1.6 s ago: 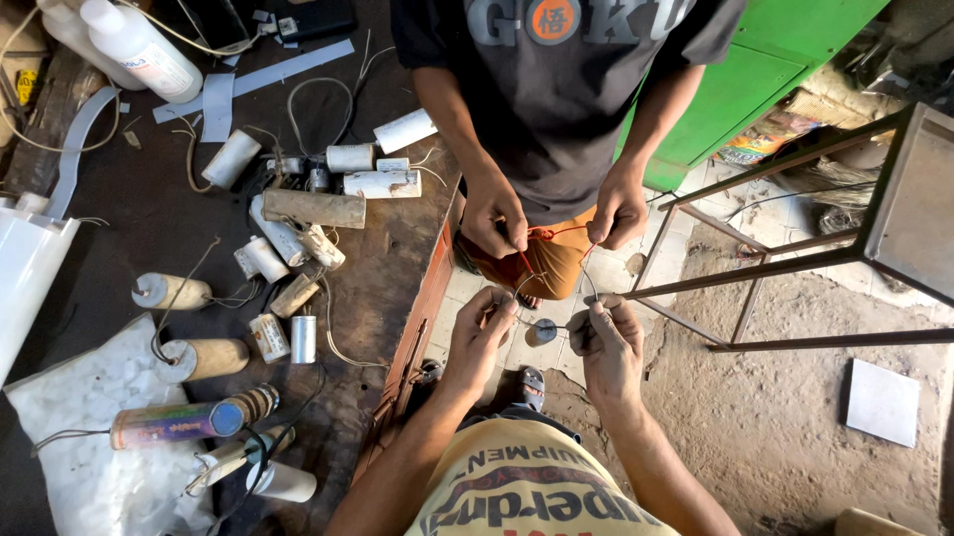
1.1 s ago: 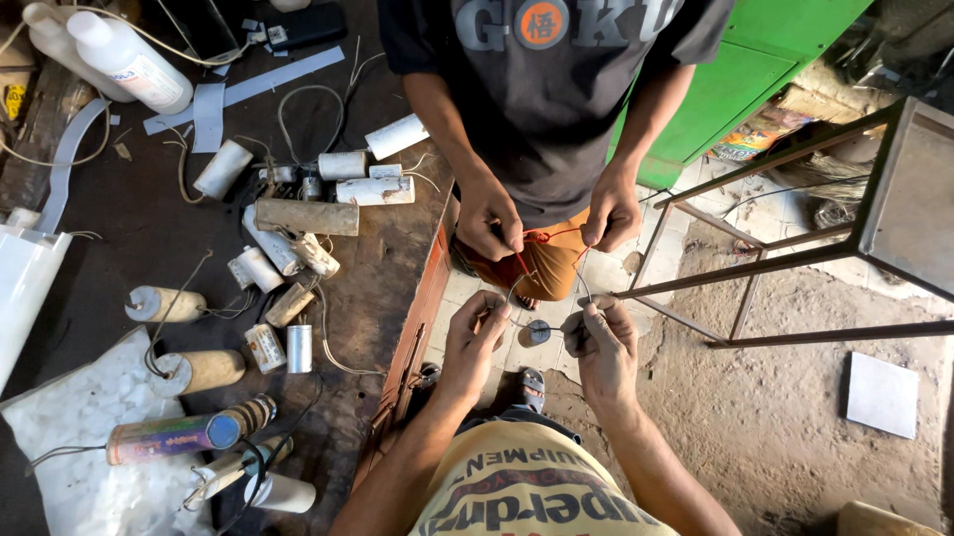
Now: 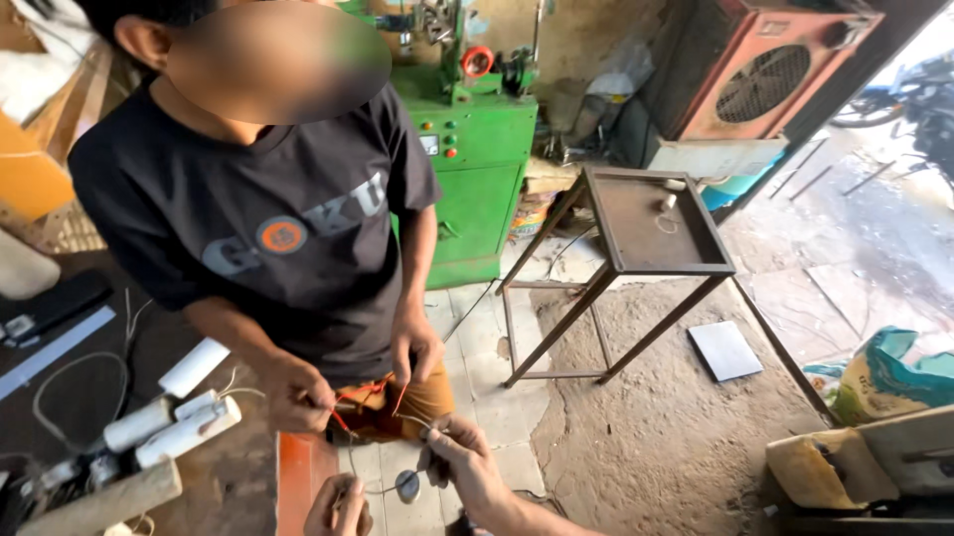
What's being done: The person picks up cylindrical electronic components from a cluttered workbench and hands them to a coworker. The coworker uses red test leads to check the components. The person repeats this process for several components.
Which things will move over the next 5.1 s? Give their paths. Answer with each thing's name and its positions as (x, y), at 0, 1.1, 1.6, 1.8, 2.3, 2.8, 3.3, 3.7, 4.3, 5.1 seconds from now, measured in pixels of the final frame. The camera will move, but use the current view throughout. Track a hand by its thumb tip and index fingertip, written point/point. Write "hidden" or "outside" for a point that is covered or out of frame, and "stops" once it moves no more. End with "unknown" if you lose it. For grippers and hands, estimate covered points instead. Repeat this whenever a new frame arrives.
grey cylindrical capacitor with two wires: (407, 485) (474, 506) (469, 505) (465, 496) (243, 457) outside stops
white cylindrical capacitor with pale wires: outside outside outside outside outside outside outside outside outside (385, 478)
left hand: (359, 486)/(360, 489) (424, 503)/(426, 512) (415, 509)/(418, 521) (411, 515)/(413, 524) outside outside outside outside outside (369, 477)/(378, 474)
right hand: (434, 433)/(431, 440) (487, 476)/(481, 476) (480, 473)/(474, 475) (472, 478)/(463, 480) (418, 486)/(403, 471) (399, 525)/(389, 512) outside/(388, 531) outside/(396, 533) (392, 489)/(381, 494) (398, 463)/(394, 467)

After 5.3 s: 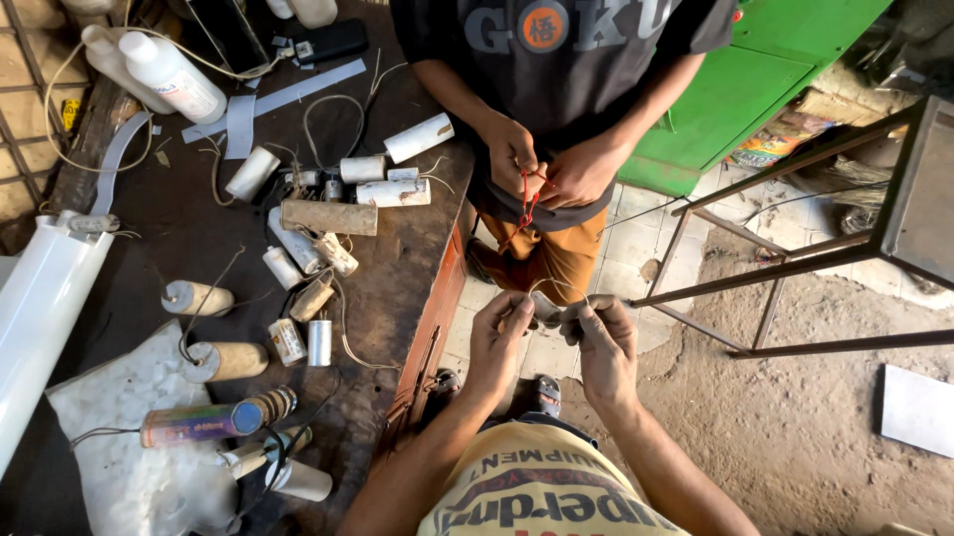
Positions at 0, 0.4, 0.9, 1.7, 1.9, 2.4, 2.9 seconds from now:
left hand: (528, 302)/(537, 310) (513, 295)/(521, 304) (510, 293)/(517, 302) (508, 295)/(514, 304) (507, 295)/(513, 304) (509, 308)/(509, 317) (528, 290)/(525, 305)
right hand: (588, 310)/(584, 310) (600, 304)/(597, 307) (597, 305)/(590, 306) (600, 306)/(594, 305) (598, 307)/(592, 306) (594, 316)/(589, 318) (613, 306)/(605, 310)

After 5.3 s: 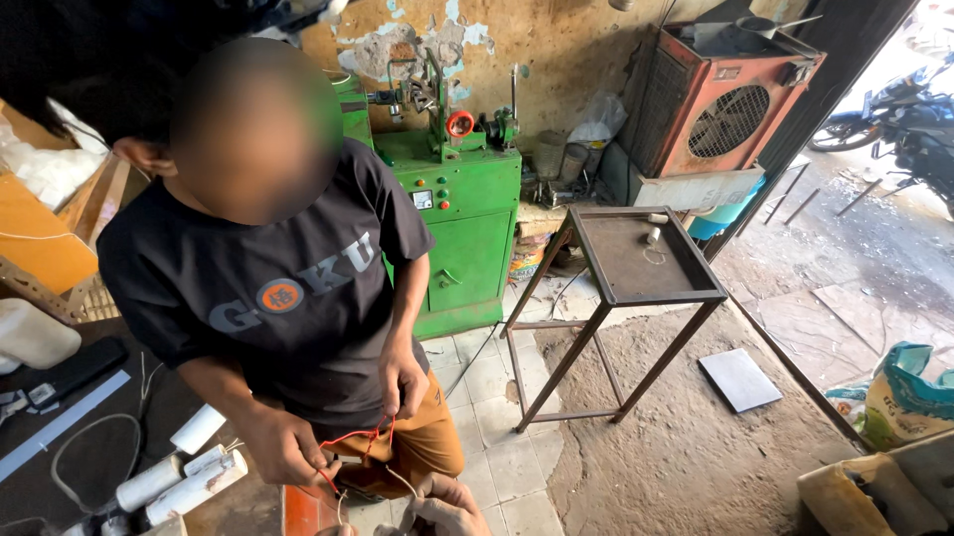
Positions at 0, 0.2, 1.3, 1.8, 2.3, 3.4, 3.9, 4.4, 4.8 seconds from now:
white cylindrical capacitor with pale wires: hidden outside (376, 505) (396, 511) (398, 525) (473, 500) (635, 280) hidden hidden
right hand: (420, 500)/(420, 505) (416, 495)/(415, 502) (413, 464)/(409, 469) (428, 469)/(425, 472) (430, 490)/(429, 497) (503, 466)/(498, 470) (596, 339)/(597, 319) outside outside

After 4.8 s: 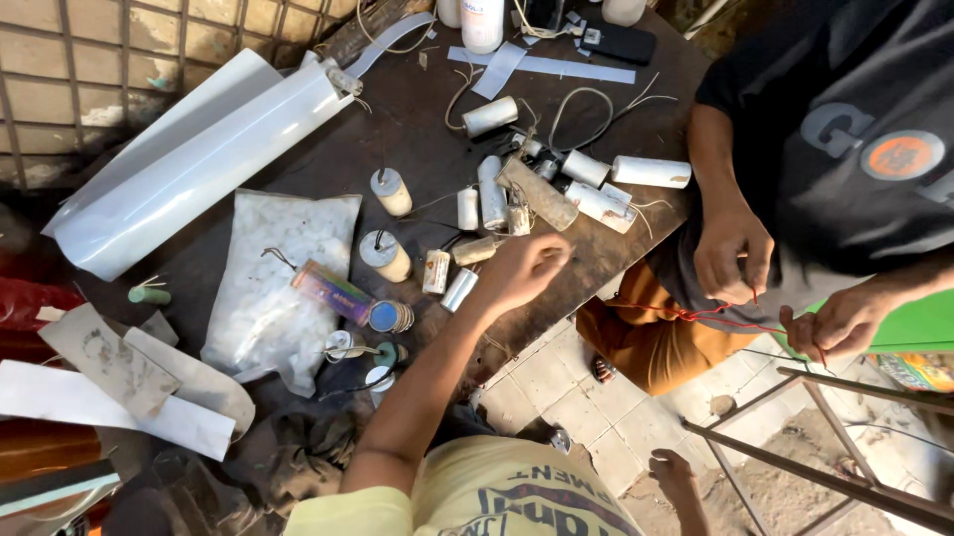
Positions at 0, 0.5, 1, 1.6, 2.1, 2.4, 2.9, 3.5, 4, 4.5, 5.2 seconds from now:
short silver capacitor with black end: (546, 168) (549, 143) (554, 108) (537, 122) (611, 301) (643, 429) (664, 423) (681, 425) (676, 422) (661, 424) (651, 418)
left hand: (563, 255)/(565, 253) (560, 166)/(559, 155) (587, 71)/(577, 80) (556, 115)/(524, 115) (655, 329)/(631, 309) (689, 463)/(675, 434) (687, 444)/(686, 427) (709, 418)/(698, 418) (708, 413)/(696, 413) (677, 418)/(672, 414) (665, 414)/(658, 412)
right hand: (630, 436)/(631, 425) (623, 471)/(626, 464) (634, 484)/(636, 477) (640, 477)/(642, 469) (659, 446)/(645, 431) (724, 438)/(706, 422) (716, 448)/(714, 446) (733, 451)/(723, 445) (734, 451)/(726, 443) (720, 454)/(719, 451) (714, 457)/(714, 452)

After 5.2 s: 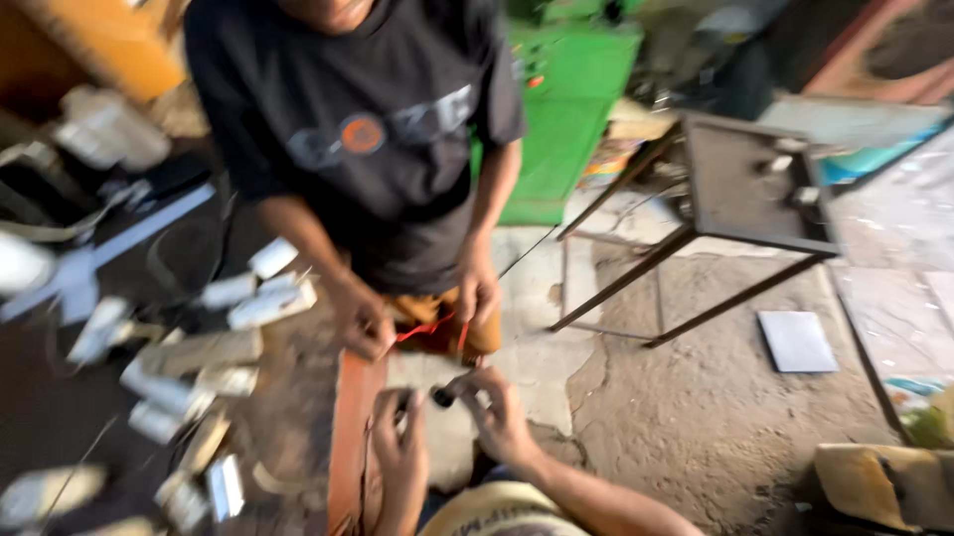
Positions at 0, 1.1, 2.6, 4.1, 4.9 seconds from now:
short silver capacitor with black end: (443, 396) (413, 414) (463, 420) outside outside
left hand: (414, 403)/(413, 405) (409, 394)/(406, 395) (433, 410)/(425, 408) (259, 423)/(258, 425) (60, 433)/(46, 449)
right hand: (458, 393)/(456, 389) (441, 407)/(439, 404) (451, 414)/(446, 407) (465, 437)/(463, 427) (464, 453)/(462, 440)

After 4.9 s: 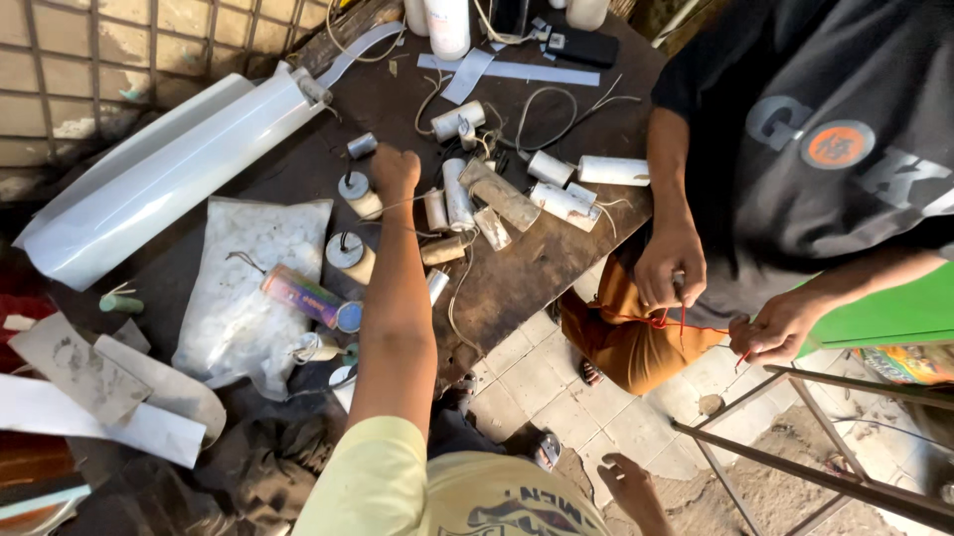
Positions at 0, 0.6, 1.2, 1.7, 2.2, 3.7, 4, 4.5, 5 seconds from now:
white capacitor with blue wires: (467, 134) (480, 120) (489, 107) (487, 331) (415, 415) (644, 428) (657, 434) (668, 449) (690, 459)
small white capacitor with beige wire: hidden hidden hidden (575, 337) (554, 322) (523, 318) stops
left hand: (406, 153)/(391, 153) (483, 125)/(489, 112) (493, 51)/(487, 39) (509, 275)/(502, 264) (437, 370)/(424, 365) (635, 417)/(635, 415) (650, 433)/(648, 425) (658, 442)/(659, 440) (657, 442)/(657, 441)
right hand: (589, 455)/(594, 444) (571, 443)/(578, 433) (575, 452)/(580, 438) (519, 362)/(579, 305) (530, 309)/(531, 303) (615, 434)/(627, 399) (650, 452)/(660, 438) (653, 456)/(662, 449) (672, 467)/(686, 466)

